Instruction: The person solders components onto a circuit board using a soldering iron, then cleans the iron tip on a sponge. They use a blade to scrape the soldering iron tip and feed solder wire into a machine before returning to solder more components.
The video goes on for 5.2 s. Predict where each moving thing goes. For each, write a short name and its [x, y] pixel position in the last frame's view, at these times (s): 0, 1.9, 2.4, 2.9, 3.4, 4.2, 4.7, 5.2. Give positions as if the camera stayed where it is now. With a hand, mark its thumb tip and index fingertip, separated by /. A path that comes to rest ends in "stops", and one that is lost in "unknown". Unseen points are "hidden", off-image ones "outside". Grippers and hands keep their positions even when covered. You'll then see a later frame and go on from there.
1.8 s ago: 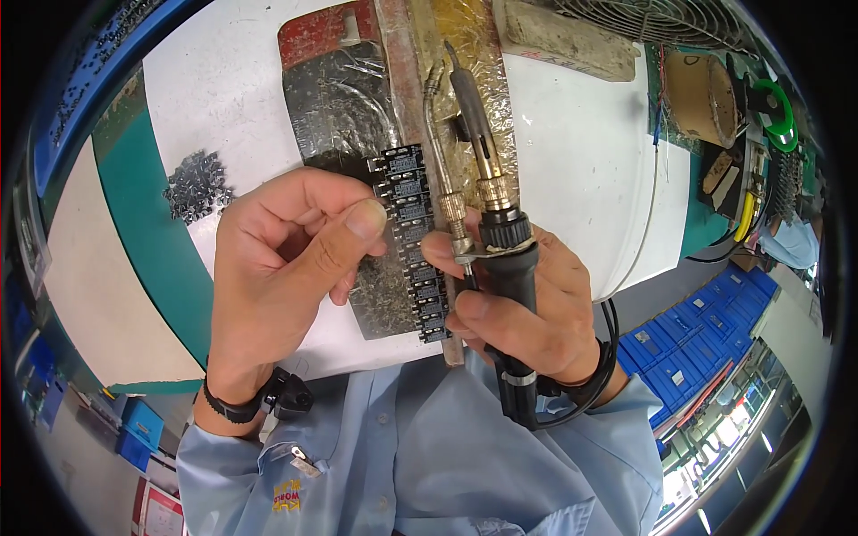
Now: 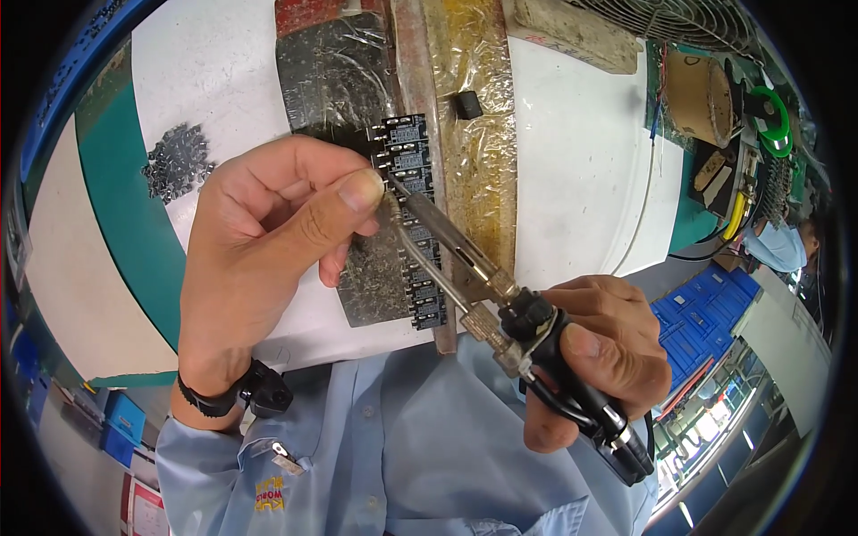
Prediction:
black soldering iron with solder feed tube: [526, 319] [529, 328] [554, 329] [586, 316] [621, 233] [614, 229] [632, 246] [623, 259]
right hand: [518, 456]/[558, 317] [527, 469]/[564, 326] [555, 474]/[594, 329] [589, 437]/[627, 324] [550, 316]/[617, 248] [552, 314]/[633, 263] [593, 324]/[642, 276] [597, 339]/[633, 290]

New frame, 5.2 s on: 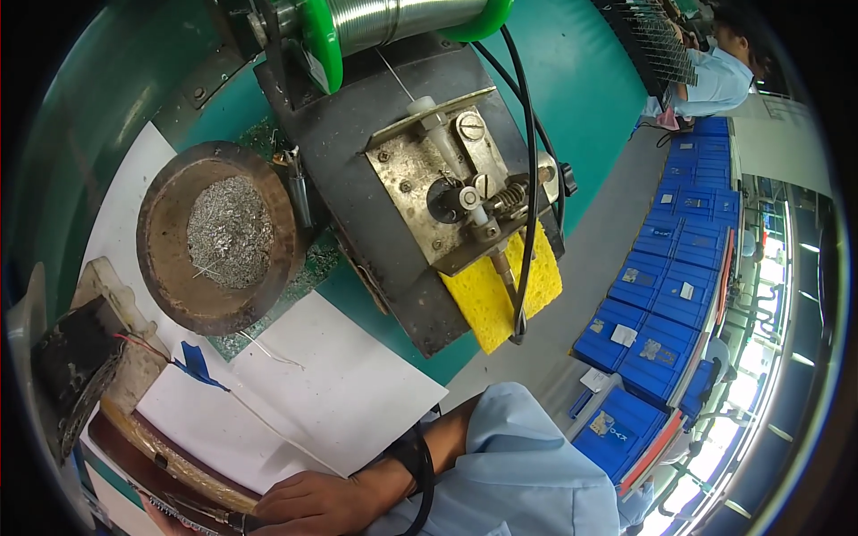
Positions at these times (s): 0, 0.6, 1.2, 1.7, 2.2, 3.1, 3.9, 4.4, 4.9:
black soldering iron with solder feed tube: [241, 523] [242, 525] [244, 526] [247, 529] [271, 523] [254, 293] stops
left hand: [139, 491]/[141, 470] [141, 492]/[148, 475] [139, 488]/[149, 475] [146, 497]/[141, 469] [145, 479]/[156, 477] [181, 529]/[195, 525] outside outside [350, 441]/[351, 441]
right hand: outside outside outside outside/[259, 535] outside/[276, 513] [326, 314]/[239, 292] unknown

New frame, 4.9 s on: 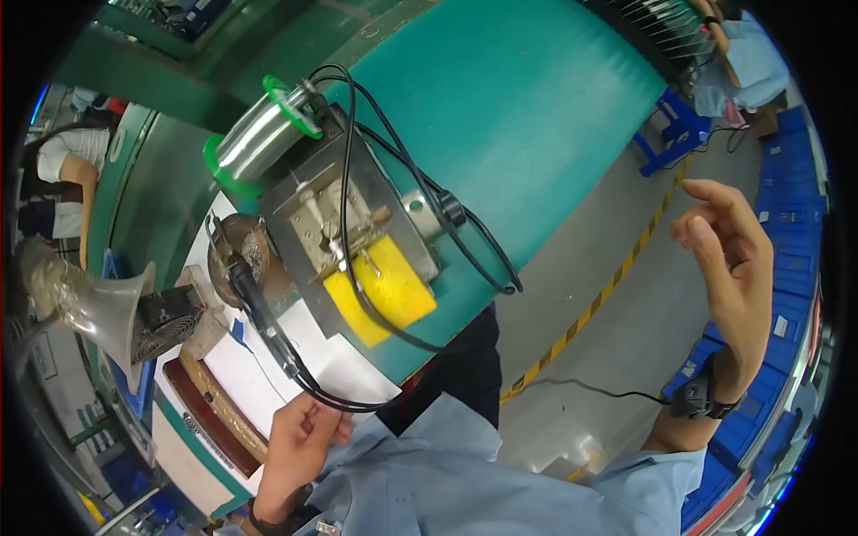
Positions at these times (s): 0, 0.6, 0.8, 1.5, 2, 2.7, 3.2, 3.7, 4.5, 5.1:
black soldering iron with solder feed tube: [245, 281] [245, 281] [245, 281] [245, 281] [243, 275] [239, 325] [258, 325] [272, 339] [264, 404] [288, 456]
left hand: [334, 409]/[338, 411] [341, 395]/[341, 412] [344, 398]/[344, 409] [318, 441]/[320, 433] [239, 321]/[282, 309] [252, 398]/[297, 363] [275, 386]/[318, 364] [298, 403]/[325, 374] [289, 446]/[318, 416] [317, 478]/[335, 449]
right hand: [690, 225]/[688, 192] [599, 127]/[579, 108] [524, 118]/[508, 101] [396, 166]/[384, 152] [443, 164]/[441, 155] [515, 134]/[532, 158] [516, 141]/[536, 160] [510, 146]/[534, 162] [379, 290]/[376, 262] [384, 327]/[377, 320]

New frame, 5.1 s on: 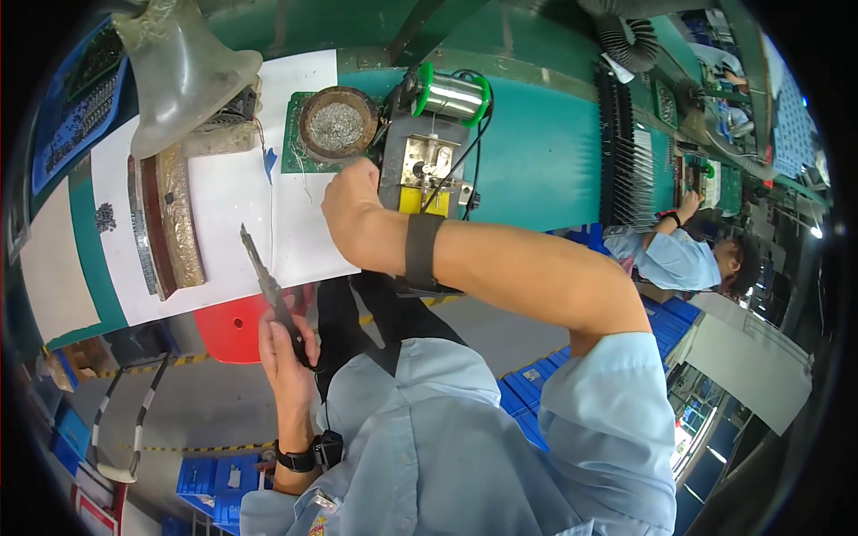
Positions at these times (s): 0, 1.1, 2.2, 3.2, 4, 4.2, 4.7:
black soldering iron with solder feed tube: [272, 292] hidden [458, 207] [458, 214] [463, 213] [464, 215] [473, 216]
blade with tape-wrapped handle: hidden hidden [533, 202] [520, 174] [539, 187] [546, 192] [552, 196]
right hand: [370, 231]/[361, 223] [374, 217]/[367, 214] [537, 208]/[534, 209] [525, 180]/[512, 187] [536, 176]/[539, 162] [527, 173]/[535, 159] [538, 178]/[543, 169]

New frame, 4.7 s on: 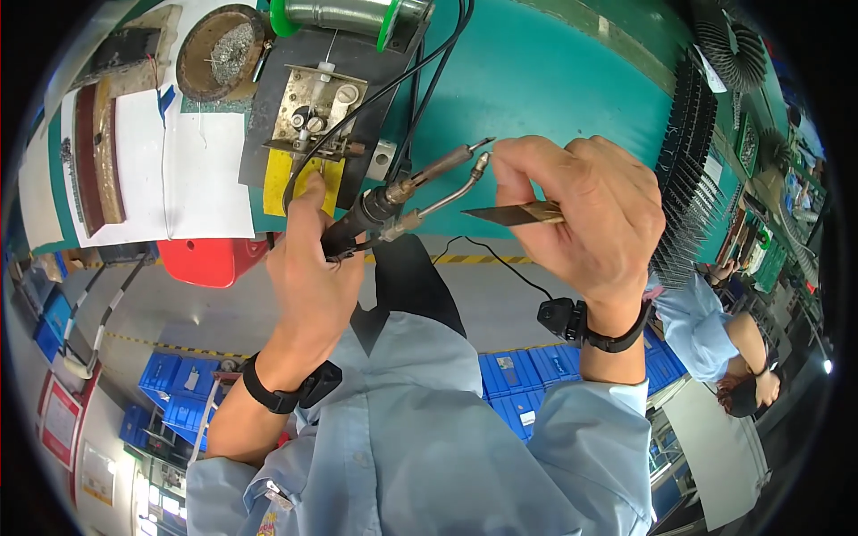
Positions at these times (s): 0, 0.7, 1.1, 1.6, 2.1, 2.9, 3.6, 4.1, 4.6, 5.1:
black soldering iron with solder feed tube: [379, 205] [384, 195] [383, 195] [379, 192] [362, 186] [361, 184] [377, 194] [387, 194] [374, 198] [366, 189]
blade with tape-wrapped handle: [526, 213] [516, 169] [525, 166] [547, 179] [536, 167] [539, 137] [551, 163] [596, 119] [737, 88] [732, 144]
length of solder wire: hidden hidden hidden [497, 126] [472, 109] [462, 94] [496, 127] [521, 101] [595, 86] [572, 96]
left hand: [346, 236]/[318, 179] [348, 234]/[321, 179] [349, 242]/[320, 182] [350, 232]/[322, 179] [350, 220]/[313, 175] [353, 214]/[312, 172] [345, 229]/[317, 177] [336, 240]/[321, 180] [338, 227]/[317, 187] [336, 220]/[316, 188]
right hand: [517, 168]/[518, 153] [507, 142]/[513, 126] [514, 136]/[519, 127] [512, 141]/[518, 130] [507, 151]/[509, 97] [489, 135]/[488, 86] [505, 141]/[506, 117] [551, 97]/[570, 87] [706, 67]/[706, 76] [709, 118]/[718, 105]

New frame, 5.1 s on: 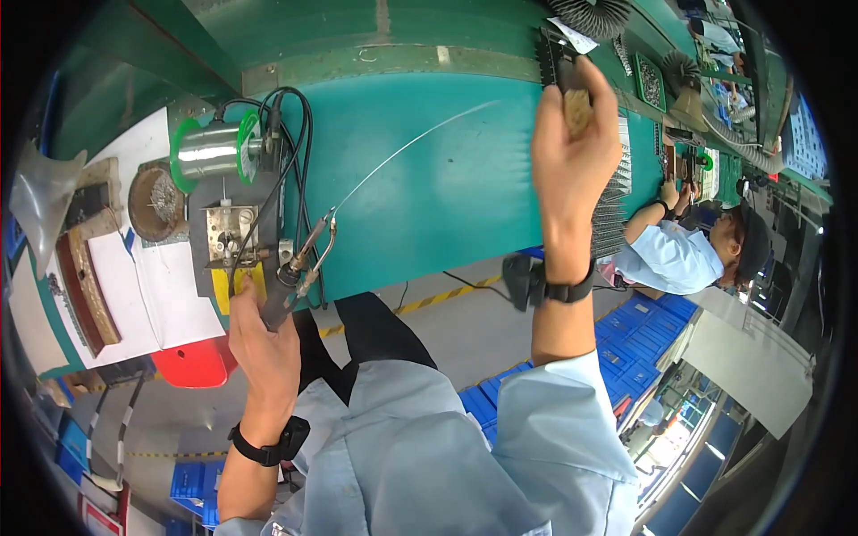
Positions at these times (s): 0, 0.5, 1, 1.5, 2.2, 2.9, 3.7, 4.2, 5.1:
black soldering iron with solder feed tube: [291, 275] [284, 270] [294, 274] [294, 278] [288, 270] [292, 271] [306, 272] [313, 276] [230, 314]
blade with tape-wrapped handle: [575, 100] [394, 163] [652, 98] [586, 103] [431, 142] outside [431, 117] [384, 178] [387, 184]
length of solder wire: [409, 143] [355, 166] [482, 129] [511, 154] [400, 108] outside hidden hidden hidden
left hand: [277, 305]/[253, 285] [273, 296]/[250, 278] [277, 303]/[252, 278] [276, 303]/[251, 279] [278, 300]/[251, 280] [278, 302]/[255, 275] [284, 302]/[258, 270] [291, 317]/[256, 272] [269, 366]/[238, 326]
right hand: [541, 91]/[546, 74] [422, 148]/[407, 135] [630, 79]/[625, 82] [697, 128]/[694, 131] [391, 144]/[396, 176] outside [426, 119]/[427, 138] [388, 185]/[392, 190] [387, 196]/[397, 177]

